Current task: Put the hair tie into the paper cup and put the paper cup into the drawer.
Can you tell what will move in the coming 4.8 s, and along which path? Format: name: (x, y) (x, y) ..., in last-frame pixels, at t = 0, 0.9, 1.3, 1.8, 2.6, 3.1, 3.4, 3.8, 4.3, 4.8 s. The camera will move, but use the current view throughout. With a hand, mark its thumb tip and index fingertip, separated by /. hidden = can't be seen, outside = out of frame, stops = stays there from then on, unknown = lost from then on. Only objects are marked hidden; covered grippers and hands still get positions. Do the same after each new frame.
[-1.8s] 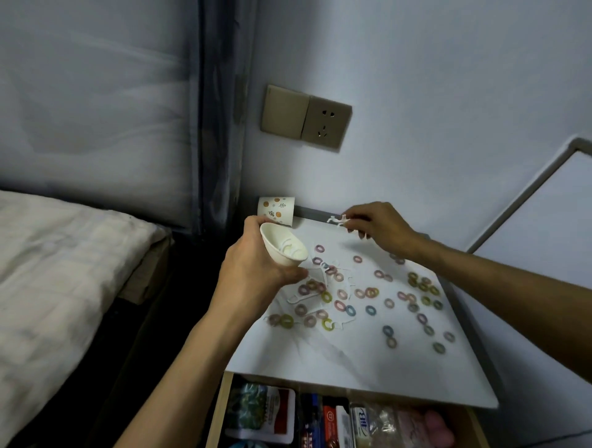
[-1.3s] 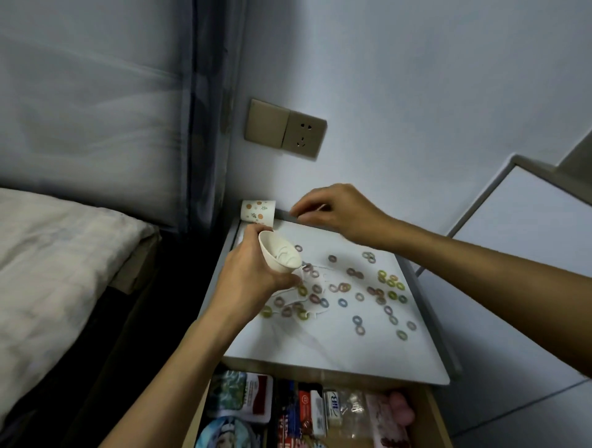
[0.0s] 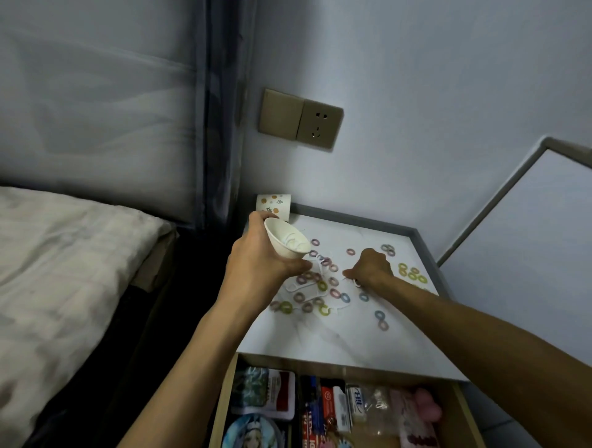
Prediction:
white paper cup with floss picks: (287, 239) (283, 236) (287, 236) (285, 237) (286, 246) (309, 253) (294, 247) (285, 241) (273, 238) (269, 236)
white floss pick: (355, 280) (346, 271) (348, 276) (345, 272) (335, 222) (313, 243) hidden hidden hidden hidden
bunch of white floss picks: (339, 309) (339, 309) (339, 309) (339, 309) (339, 309) (339, 309) (339, 309) (336, 309) (315, 292) (319, 284)
left hand: (313, 263)/(278, 217) (309, 260)/(275, 216) (313, 261)/(278, 216) (311, 262)/(275, 216) (313, 272)/(280, 225) (330, 278)/(301, 231) (320, 274)/(288, 225) (312, 266)/(278, 221) (300, 262)/(266, 218) (296, 262)/(264, 217)
right hand: (342, 273)/(357, 269) (339, 260)/(340, 253) (338, 272)/(347, 262) (349, 268)/(352, 263) (345, 224)/(339, 225) (312, 237)/(298, 231) (341, 294)/(332, 285) (338, 315)/(338, 309) (315, 297)/(314, 289) (320, 291)/(321, 286)

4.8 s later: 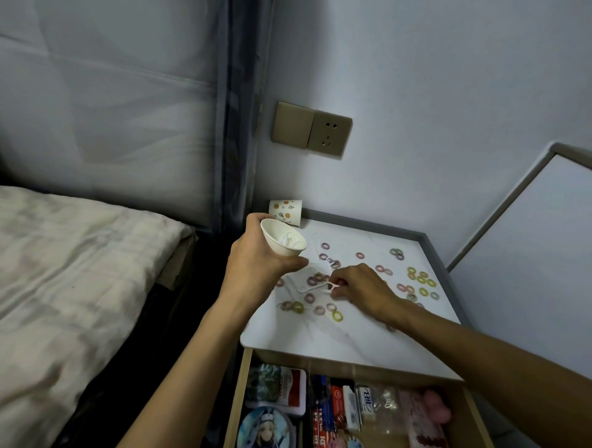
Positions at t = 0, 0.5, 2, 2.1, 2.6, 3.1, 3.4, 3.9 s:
white paper cup with floss picks: (283, 238) (278, 235) (305, 241) (300, 239) (294, 236) (291, 232) stops
bunch of white floss picks: (329, 285) (313, 284) hidden hidden hidden hidden hidden hidden
bunch of white floss picks: hidden hidden (338, 260) (338, 260) (331, 262) (352, 259) (343, 265) (337, 272)
left hand: (308, 262)/(278, 221) (302, 258)/(272, 219) (327, 266)/(299, 223) (323, 263)/(295, 222) (318, 259)/(290, 220) (316, 253)/(287, 216) (311, 251)/(283, 214) (313, 251)/(281, 212)
right hand: (331, 291)/(331, 287) (315, 289)/(310, 279) (331, 212)/(323, 210) (338, 223)/(334, 222) (332, 261)/(333, 260) (350, 260)/(357, 264) (346, 261)/(347, 259) (331, 274)/(342, 275)

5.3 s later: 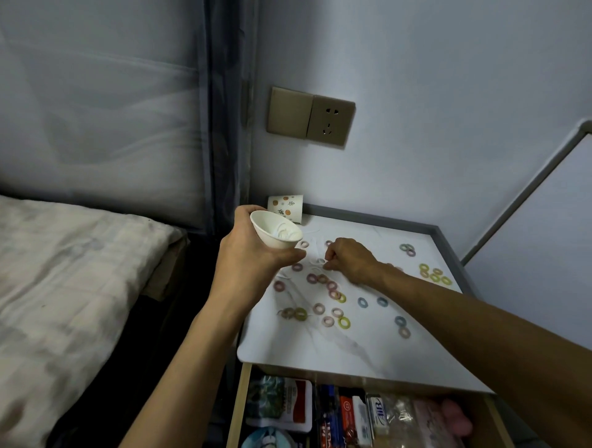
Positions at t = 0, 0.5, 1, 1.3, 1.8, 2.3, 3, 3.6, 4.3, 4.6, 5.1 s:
white paper cup with floss picks: (276, 231) (271, 235) (283, 239) (269, 231) (252, 224) (258, 223) (255, 223) (258, 228) (278, 234) (259, 226) (243, 223)
bunch of white floss picks: (326, 263) (334, 263) (279, 232) hidden hidden hidden hidden hidden hidden hidden hidden
white floss pick: hidden hidden hidden hidden (317, 241) (324, 238) (322, 250) (329, 254) hidden hidden hidden
left hand: (305, 251)/(268, 210) (300, 259)/(263, 217) (308, 261)/(277, 219) (299, 254)/(262, 213) (282, 245)/(243, 206) (289, 242)/(249, 204) (286, 241)/(246, 204) (289, 248)/(249, 209) (302, 259)/(270, 216) (291, 248)/(251, 206) (274, 241)/(233, 204)
right hand: (325, 264)/(330, 261) (335, 252)/(335, 251) (284, 233)/(270, 227) (319, 216)/(316, 214) (310, 235)/(310, 234) (326, 238)/(333, 239) (326, 244)/(328, 237) (333, 251)/(334, 248) (287, 203)/(277, 201) (320, 273)/(331, 271) (332, 273)/(333, 270)

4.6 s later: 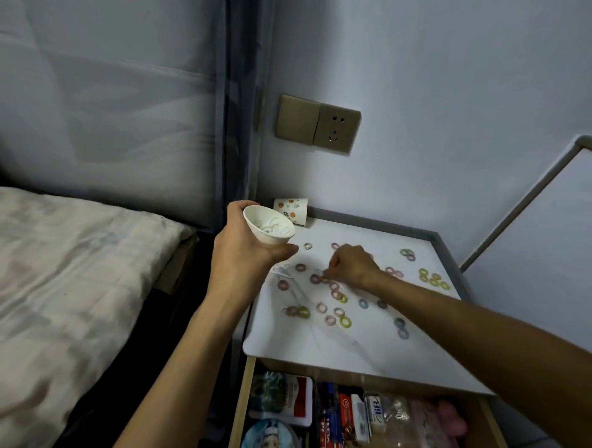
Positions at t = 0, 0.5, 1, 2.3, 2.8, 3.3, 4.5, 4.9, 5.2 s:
white paper cup with floss picks: (268, 226) (253, 224) (252, 223) (234, 222) (250, 223) (226, 214) (237, 216) (247, 217) (253, 224)
bunch of white floss picks: (281, 272) (281, 272) (281, 272) (291, 243) (249, 214) hidden hidden hidden hidden
bunch of white floss picks: hidden hidden hidden hidden hidden hidden (295, 253) (297, 286) (298, 304)
left hand: (298, 248)/(262, 207) (282, 241)/(244, 205) (280, 241)/(242, 204) (267, 240)/(226, 204) (280, 239)/(242, 204) (261, 232)/(220, 198) (271, 233)/(231, 199) (282, 233)/(241, 200) (284, 241)/(244, 205)
right hand: (323, 274)/(333, 273) (334, 275)/(335, 272) (330, 264)/(329, 260) (288, 235)/(293, 239) (247, 213)/(232, 205) (280, 248)/(284, 234) (295, 255)/(302, 250) (300, 290)/(299, 284) (289, 315)/(293, 305)

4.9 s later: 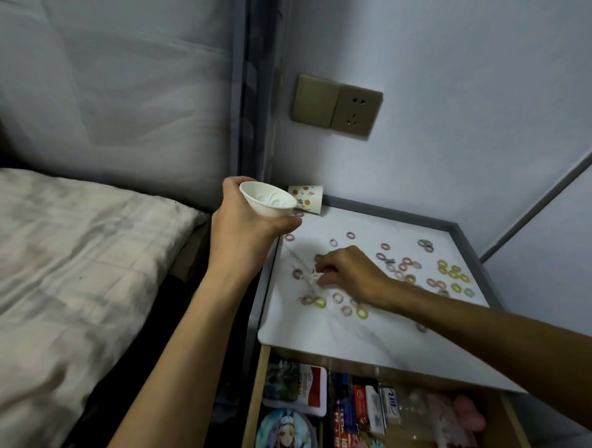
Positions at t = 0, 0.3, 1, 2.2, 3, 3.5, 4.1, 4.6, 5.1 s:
white paper cup with floss picks: (268, 200) (273, 207) (278, 205) (345, 243) (471, 413) outside outside stops
bunch of white floss picks: (314, 275) (315, 293) (319, 281) (351, 236) hidden hidden hidden hidden hidden
left hand: (304, 218)/(260, 183) (305, 227)/(264, 188) (308, 225)/(267, 185) (375, 276)/(347, 219) (513, 425)/(485, 400) outside outside (356, 264)/(358, 258) (293, 241)/(291, 230)
right hand: (317, 279)/(316, 273) (306, 304)/(309, 294) (318, 287)/(316, 277) (347, 237)/(330, 224) (499, 410)/(511, 438) outside/(495, 437) outside/(481, 433) (409, 274)/(394, 278) (313, 198)/(309, 198)

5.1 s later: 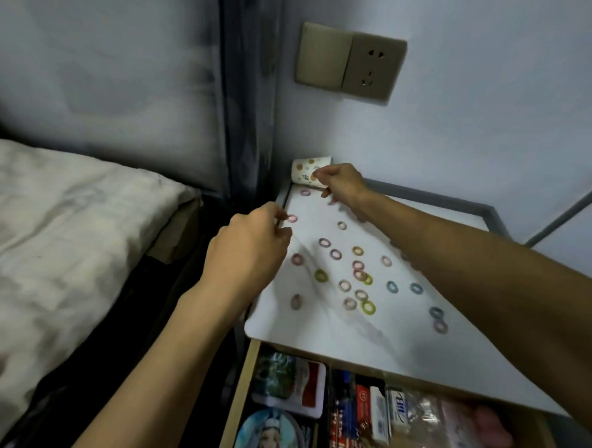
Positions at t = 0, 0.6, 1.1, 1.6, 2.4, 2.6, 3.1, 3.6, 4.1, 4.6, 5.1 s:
paper cup with orange pattern: (311, 172) (394, 281) (391, 282) (403, 288) (418, 304) (416, 306) (410, 296) (415, 299) (423, 311) stops
bunch of yellow hair ties: (486, 264) (486, 264) (482, 260) (485, 257) (440, 299) hidden hidden hidden hidden hidden hidden
small bunch of yellow and green hair ties: (494, 285) (494, 285) (494, 285) (494, 285) (494, 285) (494, 285) (479, 275) (487, 249) hidden hidden hidden
small bunch of gray-green hair ties: (503, 337) (503, 337) (503, 337) (503, 337) (503, 337) (503, 337) (503, 337) (503, 337) (502, 331) (501, 324) (500, 325)
left hand: (284, 221)/(284, 209) (435, 313)/(404, 230) (427, 315)/(397, 235) (437, 322)/(407, 239) (448, 349)/(437, 260) (469, 357)/(434, 260) (457, 343)/(425, 251) (462, 348)/(428, 251) (473, 363)/(442, 265) stops
right hand: (318, 174)/(314, 174) (423, 289)/(426, 284) (474, 257)/(488, 253) (475, 258)/(478, 260) (444, 303)/(441, 288) (446, 299)/(437, 294) (465, 273)/(472, 271) (484, 252)/(485, 247) (475, 299)/(466, 284) (481, 343)/(481, 314) (486, 326)/(483, 322)

